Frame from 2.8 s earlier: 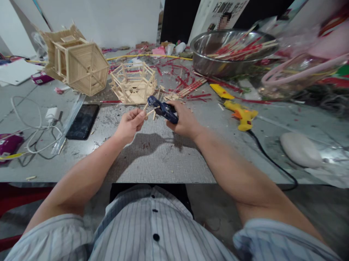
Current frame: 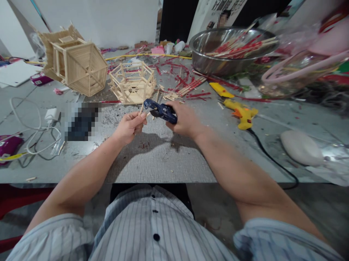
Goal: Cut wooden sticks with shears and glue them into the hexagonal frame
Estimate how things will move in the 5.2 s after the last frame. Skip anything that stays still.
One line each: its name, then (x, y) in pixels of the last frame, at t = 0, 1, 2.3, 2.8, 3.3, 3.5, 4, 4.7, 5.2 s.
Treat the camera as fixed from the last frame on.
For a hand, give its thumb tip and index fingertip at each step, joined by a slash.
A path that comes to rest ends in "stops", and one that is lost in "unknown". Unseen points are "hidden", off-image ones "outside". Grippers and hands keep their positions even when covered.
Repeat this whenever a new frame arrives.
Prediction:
short wooden sticks: (143, 114) (141, 113) (144, 116) (146, 118) (147, 120) (147, 119) (144, 116) (142, 115) (138, 112)

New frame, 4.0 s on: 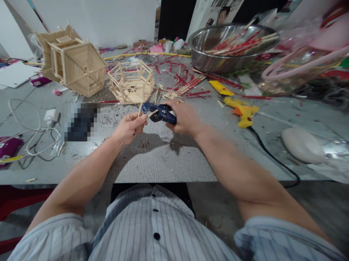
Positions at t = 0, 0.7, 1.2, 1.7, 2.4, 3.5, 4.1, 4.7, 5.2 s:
dark blue shears: (160, 113) (161, 111) (158, 109) (158, 110) (156, 109) (155, 110) (157, 109) (165, 99) (168, 110)
short wooden sticks: (143, 115) (141, 114) (137, 112) (137, 111) (136, 111) (135, 112) (134, 112) (138, 116) (144, 120)
left hand: (149, 115)/(143, 125) (150, 115)/(142, 124) (146, 109)/(140, 121) (145, 111)/(141, 121) (144, 109)/(140, 120) (144, 111)/(138, 120) (143, 109)/(141, 119) (146, 111)/(142, 115) (153, 120)/(149, 120)
right hand: (166, 123)/(158, 107) (166, 122)/(160, 110) (164, 121)/(161, 112) (163, 122)/(160, 113) (162, 120)/(161, 112) (161, 123)/(157, 109) (161, 121)/(160, 113) (168, 112)/(172, 95) (163, 118)/(174, 105)

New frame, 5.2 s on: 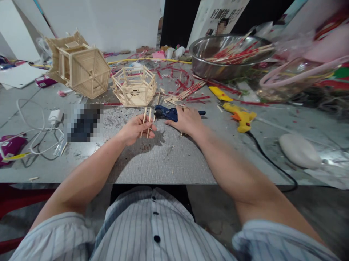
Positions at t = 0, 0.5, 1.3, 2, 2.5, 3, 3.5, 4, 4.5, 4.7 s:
dark blue shears: (170, 113) (170, 109) (170, 109) (170, 109) (170, 109) (170, 109) (170, 109) (170, 111) (176, 97) (190, 78)
short wooden sticks: (147, 123) (153, 131) (157, 120) (149, 117) (157, 123) (157, 126) (156, 128) (145, 116) (142, 115) (142, 113)
left hand: (155, 123)/(151, 122) (163, 133)/(159, 134) (161, 130)/(156, 132) (158, 125)/(153, 127) (159, 136)/(155, 137) (161, 129)/(160, 134) (164, 130)/(161, 133) (149, 118)/(147, 121) (145, 115)/(143, 119) (146, 115)/(144, 118)
right hand: (165, 121)/(175, 108) (152, 124)/(154, 128) (156, 117)/(158, 113) (152, 135)/(148, 115) (155, 121)/(154, 122) (154, 121)/(157, 125) (152, 122)/(157, 127) (172, 115)/(173, 113) (178, 107)/(181, 107) (182, 98)/(185, 97)

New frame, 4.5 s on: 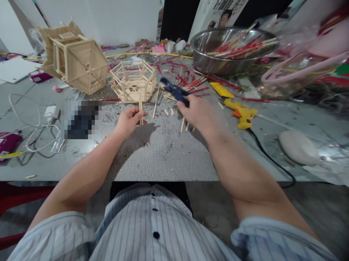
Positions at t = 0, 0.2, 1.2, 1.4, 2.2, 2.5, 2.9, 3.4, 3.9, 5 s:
dark blue shears: (176, 92) (192, 72) (182, 87) (174, 95) (163, 109) (164, 109) (164, 109) (163, 109) (164, 110) (169, 102)
short wooden sticks: (141, 111) (142, 109) (154, 118) (147, 112) (144, 115) (145, 114) (145, 113) (145, 115) (145, 115) (147, 110)
left hand: (145, 112)/(143, 115) (146, 111)/(143, 114) (156, 123)/(154, 126) (147, 117)/(148, 121) (147, 119)/(144, 124) (147, 118)/(144, 124) (146, 119)/(144, 124) (146, 119)/(145, 124) (147, 119)/(144, 126) (147, 122)/(148, 123)
right hand: (178, 103)/(181, 103) (182, 93)/(186, 93) (171, 110)/(163, 104) (174, 111)/(172, 96) (173, 119)/(164, 103) (173, 118)/(166, 102) (174, 118)/(167, 103) (175, 117)/(168, 105) (175, 118)/(168, 104) (174, 116)/(170, 109)

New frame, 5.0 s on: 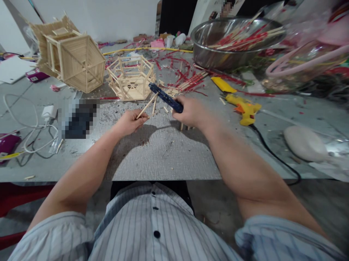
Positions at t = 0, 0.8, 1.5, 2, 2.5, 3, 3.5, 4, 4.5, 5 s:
dark blue shears: (167, 99) (171, 95) (165, 105) (164, 106) (163, 107) (164, 107) (165, 104) (162, 102) (156, 106) (153, 109)
short wooden sticks: (145, 108) (145, 109) (146, 114) (146, 116) (146, 117) (147, 117) (145, 114) (142, 110) (141, 110) (137, 111)
left hand: (146, 120)/(146, 121) (144, 118)/(141, 119) (147, 116)/(144, 117) (147, 116)/(146, 117) (147, 117)/(147, 120) (148, 118)/(148, 120) (145, 115)/(146, 118) (146, 113)/(146, 106) (144, 110)/(145, 113) (146, 108)/(141, 115)
right hand: (173, 114)/(169, 107) (175, 111)/(172, 107) (174, 118)/(169, 113) (173, 118)/(169, 112) (173, 119)/(168, 113) (173, 120)/(168, 114) (173, 118)/(169, 111) (171, 116)/(167, 104) (165, 118)/(162, 110) (163, 121)/(159, 110)

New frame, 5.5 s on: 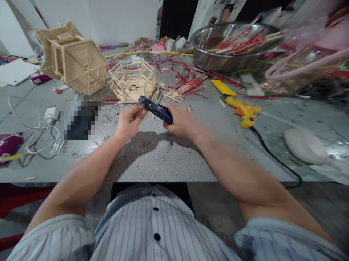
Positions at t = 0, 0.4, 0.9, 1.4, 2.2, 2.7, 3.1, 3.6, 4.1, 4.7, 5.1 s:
dark blue shears: (156, 109) (157, 111) (157, 111) (155, 110) (156, 112) (156, 113) (156, 111) (168, 98) (176, 97) (187, 92) (184, 93)
short wooden sticks: (142, 111) (141, 112) (141, 113) (141, 111) (141, 113) (142, 115) (144, 113) (138, 109) (138, 111) (142, 120) (145, 114)
left hand: (150, 110)/(146, 115) (150, 112)/(146, 120) (151, 112)/(145, 120) (150, 110)/(147, 116) (149, 113)/(146, 120) (149, 115)/(146, 121) (149, 114)/(145, 120) (142, 112)/(141, 113) (137, 115)/(133, 115) (136, 125)/(136, 124) (144, 121)/(148, 122)
right hand: (164, 123)/(158, 108) (165, 123)/(157, 109) (164, 123)/(158, 111) (164, 122)/(161, 114) (165, 123)/(158, 108) (165, 124)/(158, 111) (165, 122)/(161, 113) (173, 112)/(175, 97) (177, 109)/(184, 99) (185, 105)/(195, 96) (186, 108)/(190, 102)

